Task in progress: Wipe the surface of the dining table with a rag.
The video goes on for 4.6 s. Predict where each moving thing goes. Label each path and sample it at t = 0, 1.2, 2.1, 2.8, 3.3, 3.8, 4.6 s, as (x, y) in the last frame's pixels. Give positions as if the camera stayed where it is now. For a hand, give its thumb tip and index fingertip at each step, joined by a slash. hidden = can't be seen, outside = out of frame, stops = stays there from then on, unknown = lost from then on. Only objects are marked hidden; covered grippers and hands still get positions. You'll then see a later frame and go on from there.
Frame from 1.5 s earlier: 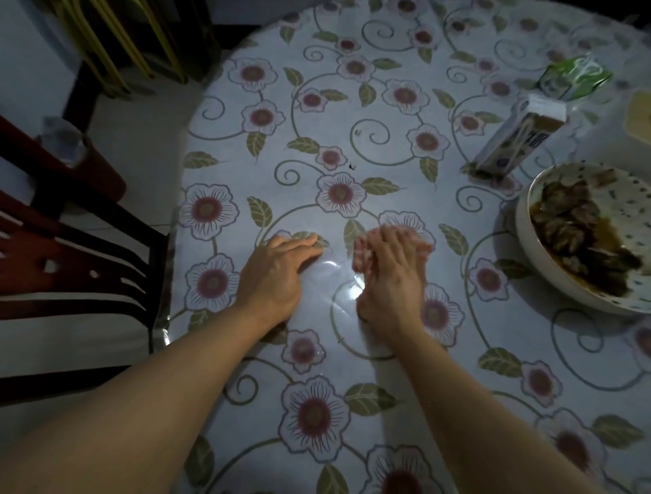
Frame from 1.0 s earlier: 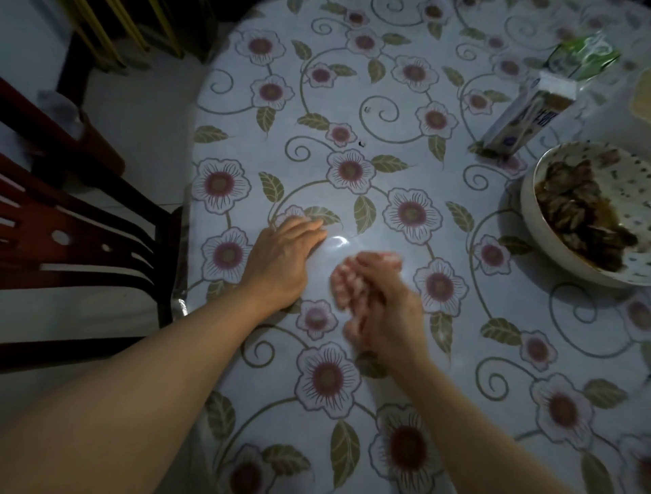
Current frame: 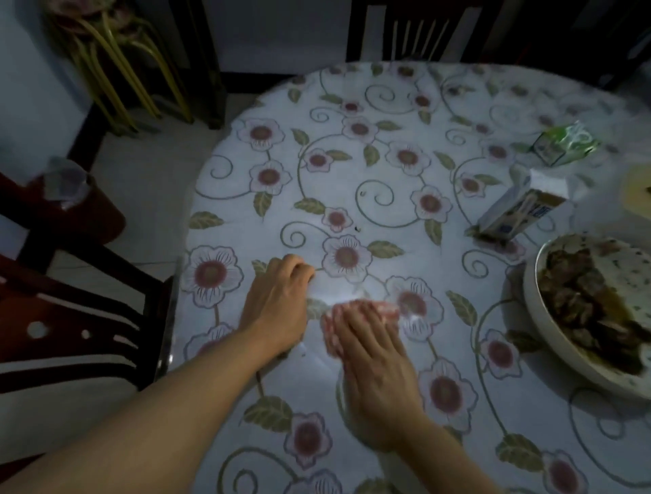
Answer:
pink and white patterned rag: (358, 323) (395, 174) (417, 229) (226, 483) (249, 467) outside outside
left hand: (296, 295)/(310, 271) (297, 210)/(306, 189) (265, 264)/(280, 231) (195, 370)/(224, 326) (200, 381)/(220, 341) (370, 428)/(394, 398) (627, 458)/(617, 430)
right hand: (349, 357)/(337, 313) (384, 178)/(383, 157) (399, 240)/(399, 218) outside/(198, 491) outside/(224, 455) outside outside

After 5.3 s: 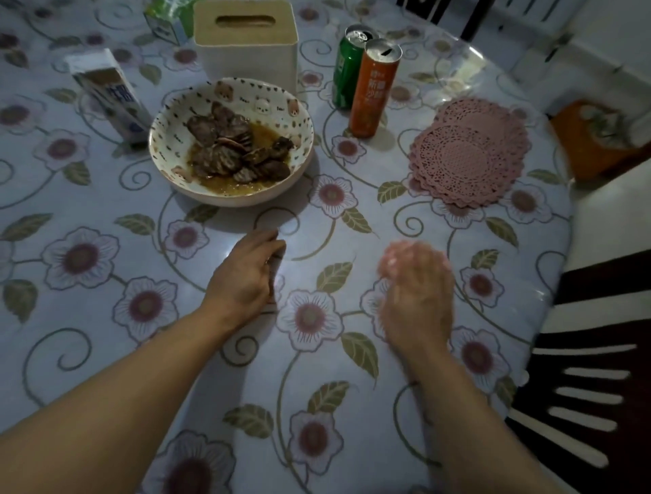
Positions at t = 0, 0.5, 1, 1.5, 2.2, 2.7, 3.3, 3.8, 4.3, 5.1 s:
pink and white patterned rag: (413, 262) (429, 342) (443, 398) (470, 292) (335, 193) (265, 227) (17, 253) (48, 150) (70, 120) outside
left hand: (271, 257)/(279, 240) (247, 337)/(261, 310) (254, 345)/(270, 309) (302, 274)/(308, 248) (211, 248)/(216, 233) (81, 268)/(95, 248) outside outside outside outside
right hand: (398, 287)/(408, 246) (407, 369)/(423, 328) (417, 428)/(434, 384) (443, 295)/(463, 274) (312, 203)/(327, 175) (253, 241)/(258, 226) (7, 289)/(4, 251) (20, 169)/(32, 147) (67, 163)/(51, 128) outside

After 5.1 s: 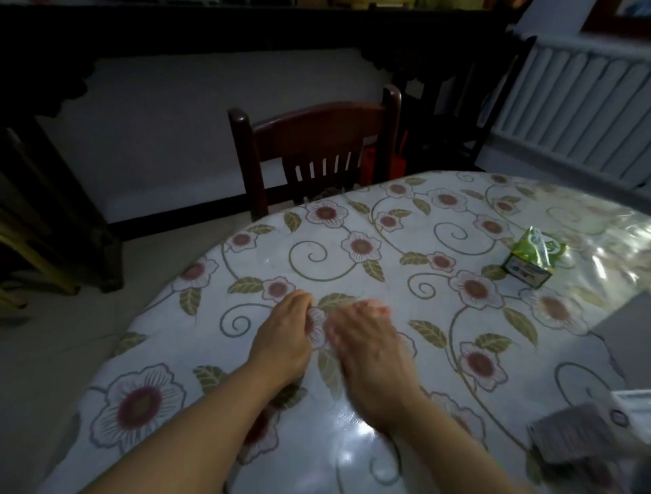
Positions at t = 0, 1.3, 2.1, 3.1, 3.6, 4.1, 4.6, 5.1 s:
pink and white patterned rag: (357, 320) outside hidden hidden hidden hidden outside outside
left hand: (303, 318)/(313, 294) (254, 478)/(279, 429) unknown
right hand: (344, 342)/(330, 321) outside unknown

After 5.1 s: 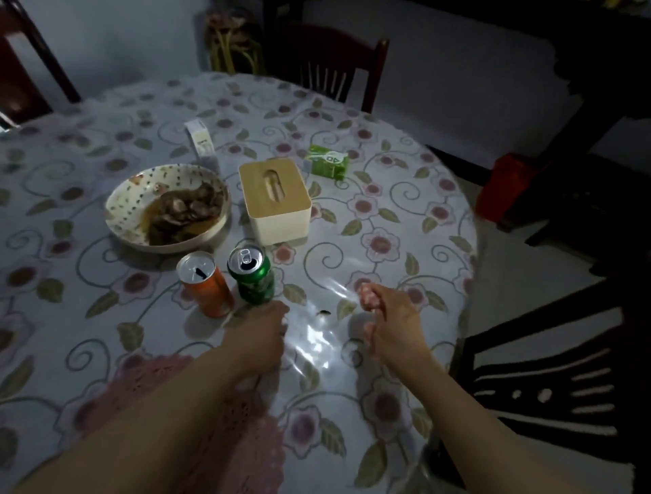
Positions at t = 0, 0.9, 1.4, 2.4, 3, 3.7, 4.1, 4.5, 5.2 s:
pink and white patterned rag: (370, 307) (325, 329) (340, 313) (346, 370) (318, 445) (330, 421) (331, 492) outside outside
left hand: (278, 335)/(284, 323) (296, 318)/(302, 300) (266, 365)/(273, 326) (265, 395)/(279, 351) (274, 399)/(283, 360) (267, 405)/(277, 378) (269, 437)/(282, 411) outside/(282, 460) outside/(286, 476)
right hand: (375, 318)/(368, 289) (337, 334)/(319, 339) (348, 322)/(331, 326) (354, 386)/(341, 359) (330, 472)/(310, 433) (343, 445)/(319, 409) outside/(324, 467) outside outside

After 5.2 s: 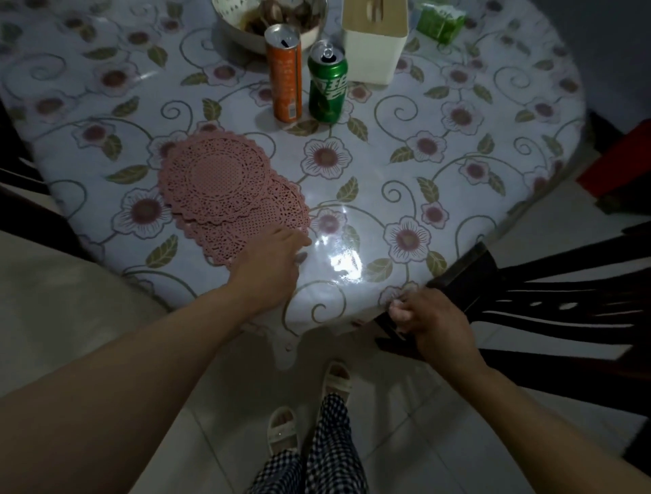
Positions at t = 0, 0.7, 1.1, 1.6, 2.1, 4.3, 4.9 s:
pink and white patterned rag: (403, 311) (363, 257) (442, 161) (376, 155) (363, 134) (467, 98) (538, 65)
left hand: (297, 254)/(305, 238) (295, 232)/(306, 221) (305, 188)/(322, 157) (319, 157)/(325, 145) (316, 159)/(326, 145) (398, 99)/(407, 78) (437, 70)/(449, 53)
right hand: (404, 316)/(403, 318) (354, 272)/(355, 261) (442, 176)/(438, 169) (350, 181)/(340, 167) (360, 153)/(370, 130) (474, 104)/(464, 110) (538, 79)/(529, 70)

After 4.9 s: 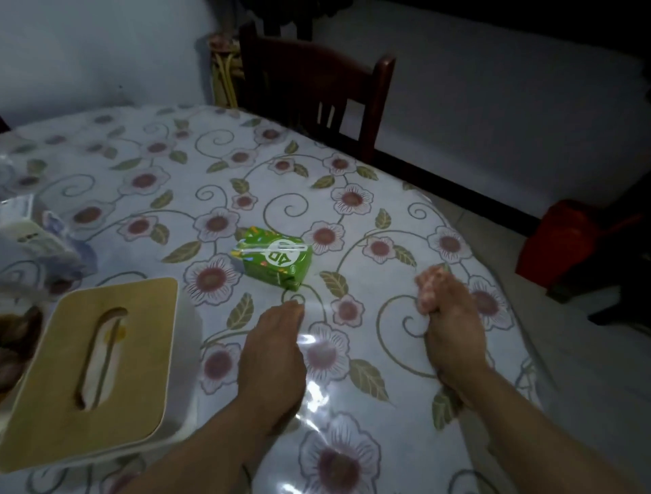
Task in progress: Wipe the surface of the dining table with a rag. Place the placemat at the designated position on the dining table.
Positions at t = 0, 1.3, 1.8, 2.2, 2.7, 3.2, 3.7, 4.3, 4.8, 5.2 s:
pink and white patterned rag: (432, 288) (384, 329) (348, 434) outside outside hidden hidden hidden hidden hidden
left hand: (287, 343)/(300, 308) (269, 394)/(281, 338) outside/(266, 428) outside unknown
right hand: (440, 312)/(423, 293) (385, 370)/(382, 324) (347, 461)/(337, 413) outside outside unknown

